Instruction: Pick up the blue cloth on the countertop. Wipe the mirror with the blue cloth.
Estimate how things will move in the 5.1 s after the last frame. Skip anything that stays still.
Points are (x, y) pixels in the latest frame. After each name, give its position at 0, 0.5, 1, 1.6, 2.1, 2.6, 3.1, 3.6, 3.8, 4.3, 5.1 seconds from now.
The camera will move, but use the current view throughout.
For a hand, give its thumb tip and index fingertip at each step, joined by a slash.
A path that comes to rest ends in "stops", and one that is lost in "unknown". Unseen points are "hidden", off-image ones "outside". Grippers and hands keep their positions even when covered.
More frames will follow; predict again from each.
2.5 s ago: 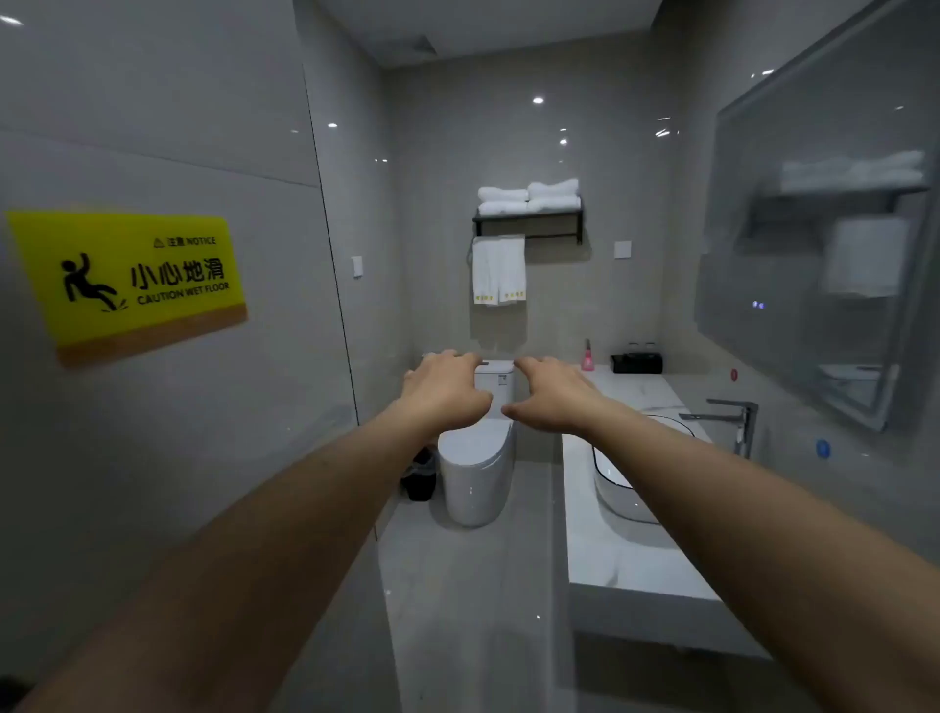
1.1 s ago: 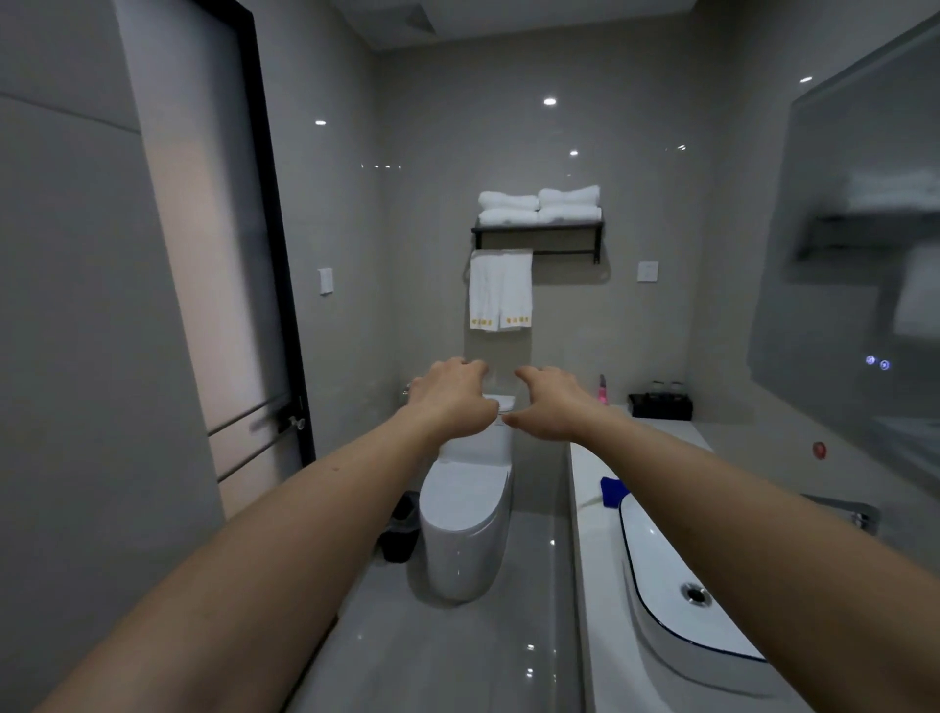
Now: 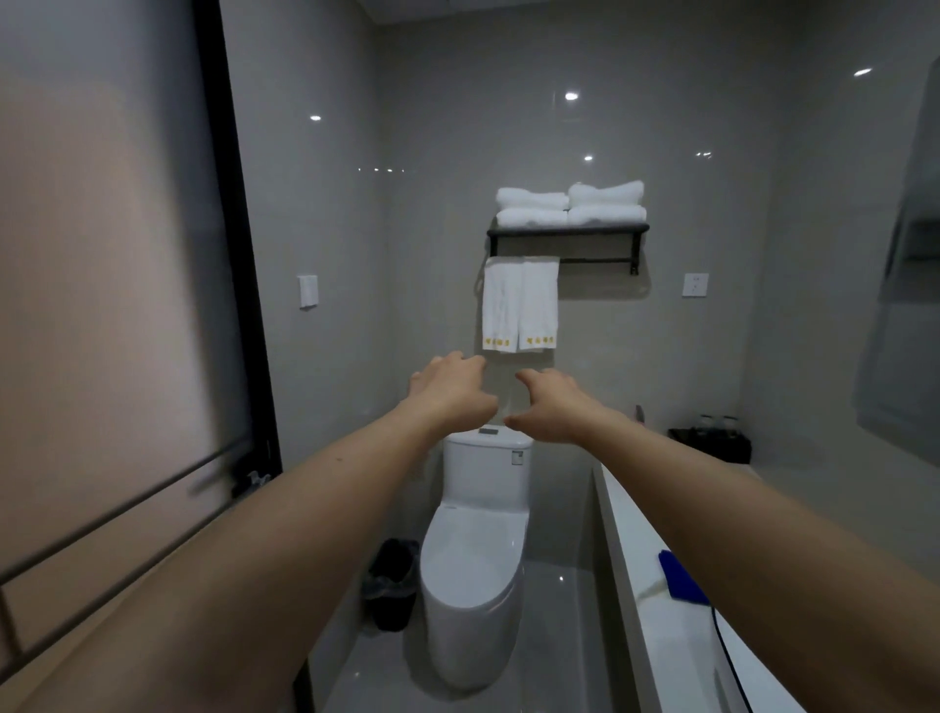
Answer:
blue cloth: (684, 578) (684, 578) (684, 578) (684, 578) (684, 578) (684, 578) (684, 578) (684, 578) (684, 578) (701, 582) (714, 568)
left hand: (490, 397)/(478, 369) (499, 372)/(491, 352) (485, 357)/(483, 342) (482, 344)/(485, 331) (539, 353)/(541, 341) (615, 380)/(621, 372) (676, 429)/(689, 425) (698, 485)/(711, 490) (695, 503)/(709, 510) (690, 522)/(705, 531) (719, 523)/(734, 531)
right hand: (504, 418)/(522, 376) (517, 390)/(530, 359) (496, 372)/(512, 353) (489, 356)/(504, 342) (545, 363)/(562, 351) (623, 393)/(642, 389) (682, 442)/(706, 444) (695, 502)/(714, 516) (686, 524)/(698, 537) (677, 557)/(715, 569) (708, 551)/(722, 559)

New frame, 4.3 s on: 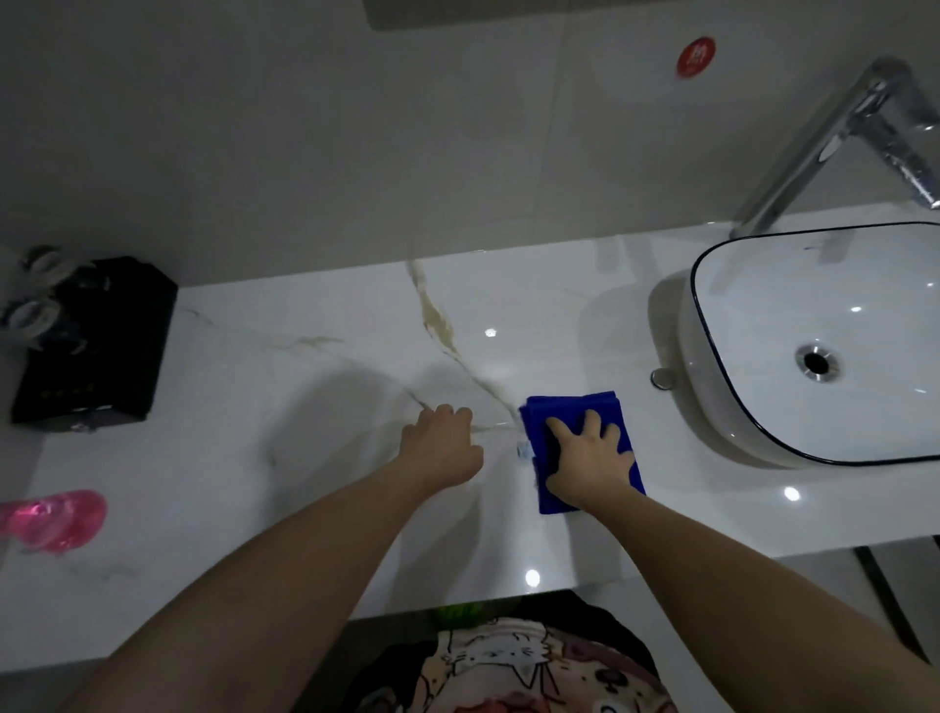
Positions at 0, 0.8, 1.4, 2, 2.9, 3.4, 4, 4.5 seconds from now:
blue cloth: (582, 450) (556, 423) (460, 263) outside outside outside outside outside
left hand: (474, 443)/(464, 417) (493, 393)/(479, 372) (406, 254)/(395, 229) (355, 63)/(348, 32) outside outside outside outside
right hand: (552, 481)/(553, 422) (547, 427)/(542, 408) (468, 271)/(465, 257) (477, 2)/outside outside outside outside outside

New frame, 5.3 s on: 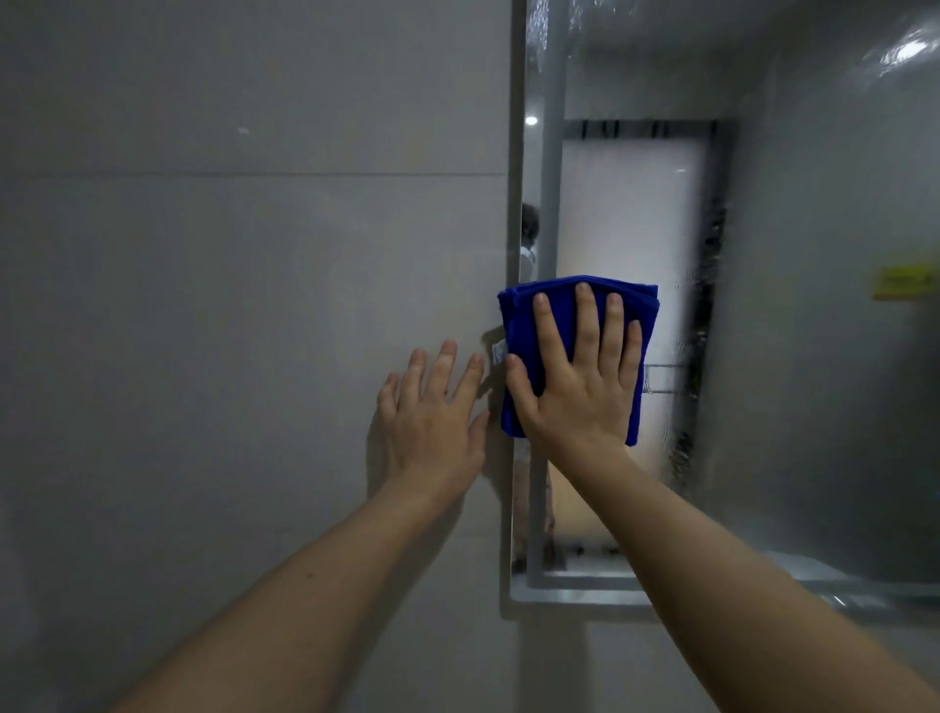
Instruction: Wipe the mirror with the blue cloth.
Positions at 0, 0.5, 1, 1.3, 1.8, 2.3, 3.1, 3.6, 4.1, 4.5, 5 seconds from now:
blue cloth: (577, 360) (583, 268) (603, 143) (604, 79) outside outside outside outside (736, 53) (729, 129) (715, 243)
left hand: (483, 405)/(470, 349) (479, 214)/(477, 153) (501, 105)/(500, 34) (504, 114)/(503, 40) (493, 21)/outside outside outside (618, 6)/outside (617, 90)/(618, 49) (635, 132)/(635, 108) (617, 242)/(617, 215)
right hand: (520, 351)/(554, 290) (524, 255)/(561, 187) (540, 120)/(577, 49) (539, 47)/outside outside outside outside outside (675, 24)/outside (670, 104)/(714, 30) (654, 230)/(694, 160)

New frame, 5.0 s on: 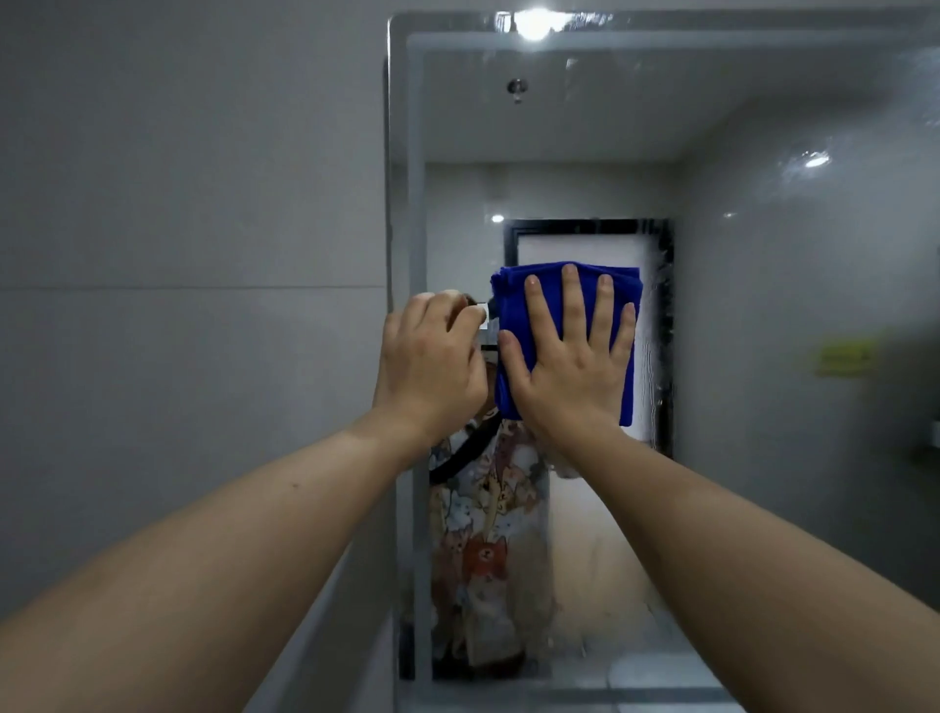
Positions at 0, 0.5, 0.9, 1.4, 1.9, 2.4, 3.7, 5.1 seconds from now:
blue cloth: (567, 344) (567, 432) (570, 552) (577, 671) outside outside (690, 503) (688, 236)
left hand: (472, 346)/(474, 322) (460, 466)/(463, 434) (461, 565)/(468, 515) (507, 663)/(509, 573) (529, 711)/(533, 624) (606, 624)/(603, 555) (607, 598)/(603, 536) (613, 236)/(610, 172)
right hand: (511, 333)/(542, 274) (510, 421)/(547, 366) (515, 544)/(550, 486) (516, 671)/(547, 606) outside/(574, 669) outside/(640, 659) (632, 490)/(662, 436) (632, 217)/(663, 161)

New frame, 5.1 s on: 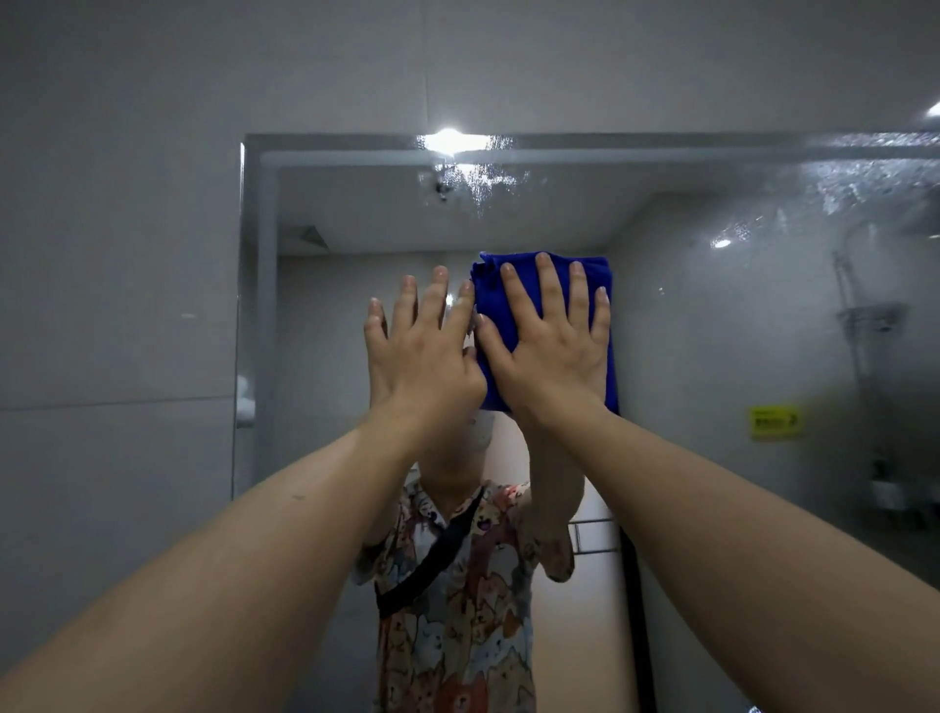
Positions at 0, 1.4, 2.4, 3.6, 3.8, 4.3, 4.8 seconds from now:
blue cloth: (545, 332) (516, 185) (634, 202) (675, 327) (679, 361) (691, 448) (713, 532)
left hand: (471, 335)/(463, 274) (444, 204)/(442, 179) (574, 244)/(564, 220) (598, 356)/(587, 322) (589, 392)/(579, 349) (617, 519)/(603, 457) (644, 629)/(623, 555)
right hand: (486, 316)/(514, 262) (457, 158)/(487, 119) (584, 182)/(608, 136) (619, 316)/(651, 262) (621, 353)/(652, 297) (631, 446)/(662, 382) (647, 531)/(676, 465)

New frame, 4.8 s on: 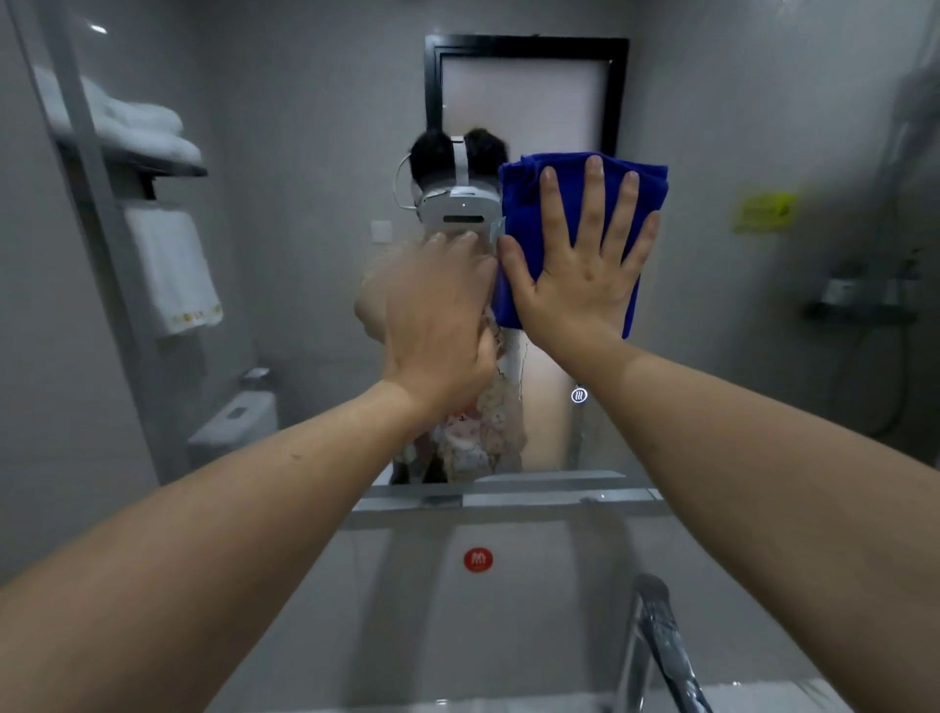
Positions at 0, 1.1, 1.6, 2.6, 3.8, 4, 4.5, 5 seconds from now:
blue cloth: (579, 244) (558, 418) (555, 460) (622, 490) (671, 329) (674, 304) (691, 212) (714, 104)
left hand: (481, 316)/(481, 258) (481, 411)/(488, 357) (486, 443)/(494, 393) (563, 481)/(573, 433) (599, 296)/(594, 242) (604, 260)/(595, 208) (618, 160)/(612, 91) (619, 119)/(614, 69)
right hand: (512, 239)/(562, 174) (509, 411)/(535, 362) (511, 450)/(531, 410) (575, 483)/(603, 440) (617, 315)/(657, 263) (618, 291)/(659, 236) (633, 199)/(682, 128) (654, 79)/outside

